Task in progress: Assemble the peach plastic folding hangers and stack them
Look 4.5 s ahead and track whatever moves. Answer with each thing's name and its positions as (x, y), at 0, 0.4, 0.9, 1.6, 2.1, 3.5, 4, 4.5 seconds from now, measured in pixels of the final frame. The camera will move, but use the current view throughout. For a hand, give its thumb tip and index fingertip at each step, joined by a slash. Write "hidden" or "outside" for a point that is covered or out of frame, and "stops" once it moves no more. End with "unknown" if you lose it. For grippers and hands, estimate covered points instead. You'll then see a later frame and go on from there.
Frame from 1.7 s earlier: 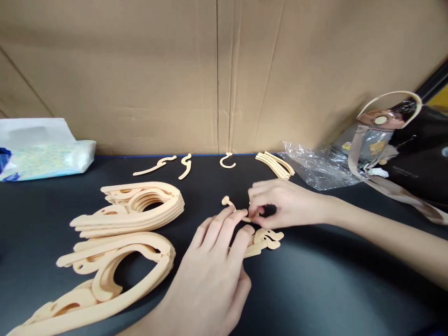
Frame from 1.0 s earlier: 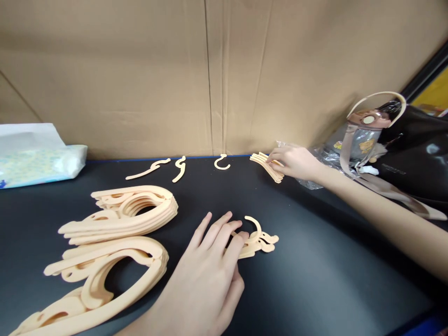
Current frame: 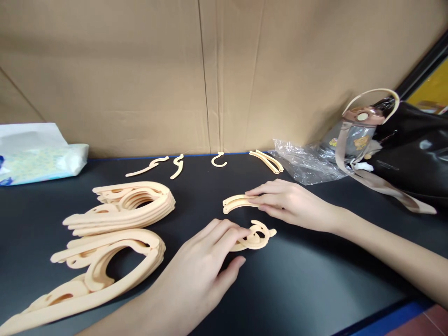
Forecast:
peach plastic hanger hook: (260, 227) (251, 228) (247, 222) (262, 199) (259, 193) (273, 180) (269, 196) (277, 189)
curved peach hanger arm: (240, 204) (244, 204) (244, 204) (244, 204) (244, 204) (252, 224) (253, 225) (249, 226)
left hand: (236, 253)/(253, 243) (240, 250)/(252, 253) (236, 221)/(236, 223) (239, 222)/(247, 229) (242, 211)/(247, 232) (224, 220)/(232, 218) (241, 226)/(245, 226) (271, 287)/(280, 288)
right hand: (262, 206)/(245, 203) (275, 200)/(275, 213) (253, 237)/(239, 211) (259, 193)/(251, 200) (252, 213)/(258, 158) (264, 201)/(273, 206) (260, 228)/(262, 220) (261, 233)/(245, 198)

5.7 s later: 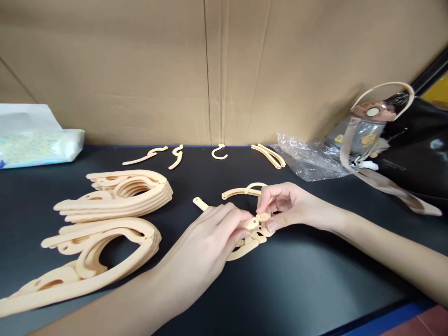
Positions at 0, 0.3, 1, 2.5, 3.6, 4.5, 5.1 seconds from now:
peach plastic hanger hook: (262, 188) (259, 187) (261, 187) (271, 192) (221, 177) (228, 180) (233, 187)
curved peach hanger arm: (225, 214) (224, 213) (223, 212) (221, 215) (207, 263) (203, 266) (206, 272)
curved peach hanger arm: (243, 191) (243, 191) (243, 191) (243, 191) (254, 191) (264, 213) (268, 221)
left hand: (243, 227)/(253, 232) (241, 225)/(251, 228) (240, 226)/(249, 232) (245, 225)/(252, 220) (235, 198)/(232, 208) (238, 202)/(243, 213) (252, 216)/(244, 231)
right hand: (266, 233)/(262, 217) (266, 231)/(261, 214) (259, 227)/(257, 213) (256, 225)/(251, 198) (263, 188)/(264, 197) (268, 222)/(271, 225) (272, 228)/(273, 228)

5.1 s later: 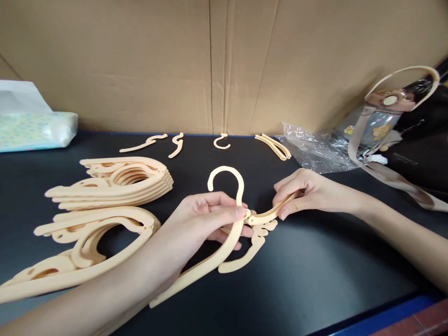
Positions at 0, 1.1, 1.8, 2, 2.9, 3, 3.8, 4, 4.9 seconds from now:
peach plastic hanger hook: (237, 176) (253, 181) (259, 184) (253, 181) (237, 146) (241, 140) (257, 156) (266, 153) (266, 152)
curved peach hanger arm: (209, 265) (216, 264) (224, 262) (223, 255) (228, 213) (236, 195) (241, 190) (253, 187) (252, 186)
curved peach hanger arm: (273, 213) (280, 212) (283, 215) (280, 215) (268, 185) (271, 178) (282, 180) (290, 176) (295, 175)
notched peach hanger end piece: (236, 227) (236, 227) (236, 227) (236, 227) (236, 227) (236, 227) (236, 227) (236, 227) (242, 215)
left hand: (258, 207)/(248, 223) (261, 221)/(255, 231) (267, 226)/(258, 239) (266, 219)/(256, 231) (249, 196)/(244, 183) (245, 197)/(242, 184) (224, 202)/(236, 192) (235, 218)/(246, 203) (212, 217)/(236, 214)
right hand: (277, 220)/(277, 220) (285, 222)/(279, 217) (289, 226)/(281, 220) (286, 224)/(282, 220) (273, 190)/(276, 193) (273, 179)/(279, 187) (281, 179)/(292, 184) (291, 175)/(297, 176) (277, 228)/(280, 230)

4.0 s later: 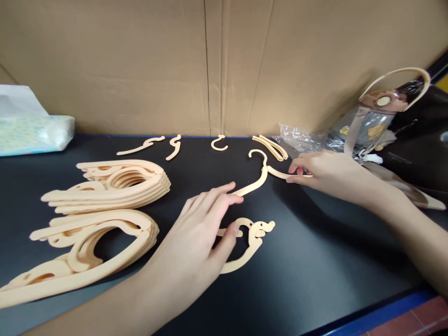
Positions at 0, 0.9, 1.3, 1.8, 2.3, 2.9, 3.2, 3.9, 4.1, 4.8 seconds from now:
peach plastic hanger hook: (263, 154) (262, 153) (262, 154) (264, 154) (261, 159) (266, 155) (270, 161) (266, 166) (263, 172) (262, 167)
curved peach hanger arm: (251, 188) (249, 188) (247, 189) (247, 189) (252, 202) (252, 206) (252, 207) (269, 210) (263, 208) (248, 214)
curved peach hanger arm: (287, 176) (291, 176) (297, 176) (297, 177) (298, 179) (301, 183) (312, 192) (317, 169) (313, 170) (279, 191)
notched peach hanger end piece: (237, 226) (239, 217) (240, 222) (229, 227) (223, 216) (226, 217) (226, 215) (227, 210) (222, 204) (231, 196)
left hand: (232, 219)/(243, 205) (209, 219)/(233, 215) (227, 216)/(225, 224) (237, 220)/(217, 240) (239, 220)/(217, 230) (234, 220)/(217, 233) (231, 220)/(218, 237) (215, 221)/(241, 221) (207, 217)/(235, 220) (237, 220)/(231, 224)
right hand: (288, 176)/(294, 176) (274, 229)/(277, 230) (258, 205)/(244, 189) (253, 197)/(242, 187) (255, 206)/(252, 205) (254, 211)/(254, 210) (254, 213)/(253, 211) (273, 222)/(277, 203) (269, 219)/(275, 201) (268, 200)/(266, 199)

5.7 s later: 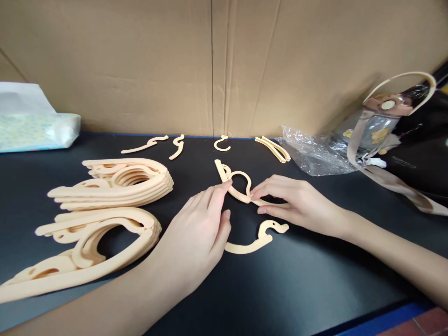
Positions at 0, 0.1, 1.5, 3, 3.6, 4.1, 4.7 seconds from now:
peach plastic hanger hook: (245, 175) (244, 176) (222, 182) (220, 181) (219, 180) (217, 178) (217, 183)
curved peach hanger arm: (230, 188) (226, 186) (196, 175) (195, 177) (194, 174) (187, 175) (178, 184)
curved peach hanger arm: (272, 204) (267, 210) (235, 230) (227, 226) (226, 226) (233, 231) (238, 232)
notched peach hanger end piece: (226, 172) (227, 171) (211, 165) (212, 167) (208, 164) (198, 163) (187, 170)
notched peach hanger end piece: (262, 240) (262, 240) (293, 217) (286, 235) (277, 239) (286, 241) (287, 237)
left hand: (222, 210)/(232, 188) (230, 213)/(238, 188) (245, 234)/(242, 221) (254, 238)/(260, 244) (254, 234)/(264, 237) (252, 238)/(258, 239) (251, 239)/(258, 239)
right hand: (260, 209)/(253, 200) (258, 218)/(246, 207) (278, 202)/(279, 205) (274, 251)/(274, 249) (279, 248)/(281, 251) (276, 257)/(282, 257) (283, 248)/(290, 250)

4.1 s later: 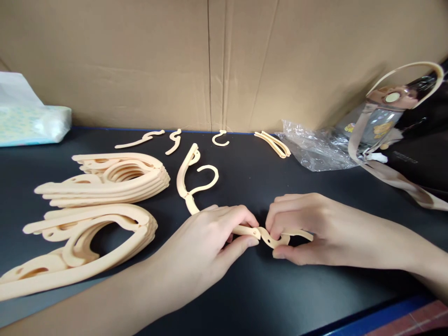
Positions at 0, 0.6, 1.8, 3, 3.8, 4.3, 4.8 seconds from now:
peach plastic hanger hook: (215, 174) (214, 178) (230, 187) (249, 198) (254, 194) (252, 197) (246, 210)
curved peach hanger arm: (183, 170) (173, 179) (211, 193) (224, 207) (241, 216) (243, 220) (252, 238)
curved peach hanger arm: (231, 228) (236, 229) (258, 231) (261, 219) (267, 202) (268, 204) (271, 210)
notched peach hanger end piece: (194, 158) (182, 165) (214, 171) (232, 185) (235, 195) (235, 197) (233, 216)
notched peach hanger end piece: (286, 238) (286, 234) (265, 213) (262, 192) (248, 184) (248, 185) (241, 200)
left hand: (250, 235)/(257, 235) (250, 236)/(257, 235) (239, 213)/(234, 192) (215, 210)/(245, 186) (241, 220)/(240, 194) (241, 223)/(243, 205) (250, 239)/(242, 196)
right hand: (275, 254)/(281, 253) (282, 245)/(289, 246) (271, 239)/(267, 225) (278, 204)/(261, 215) (261, 204)/(255, 195) (258, 214)/(254, 199) (262, 216)/(248, 209)

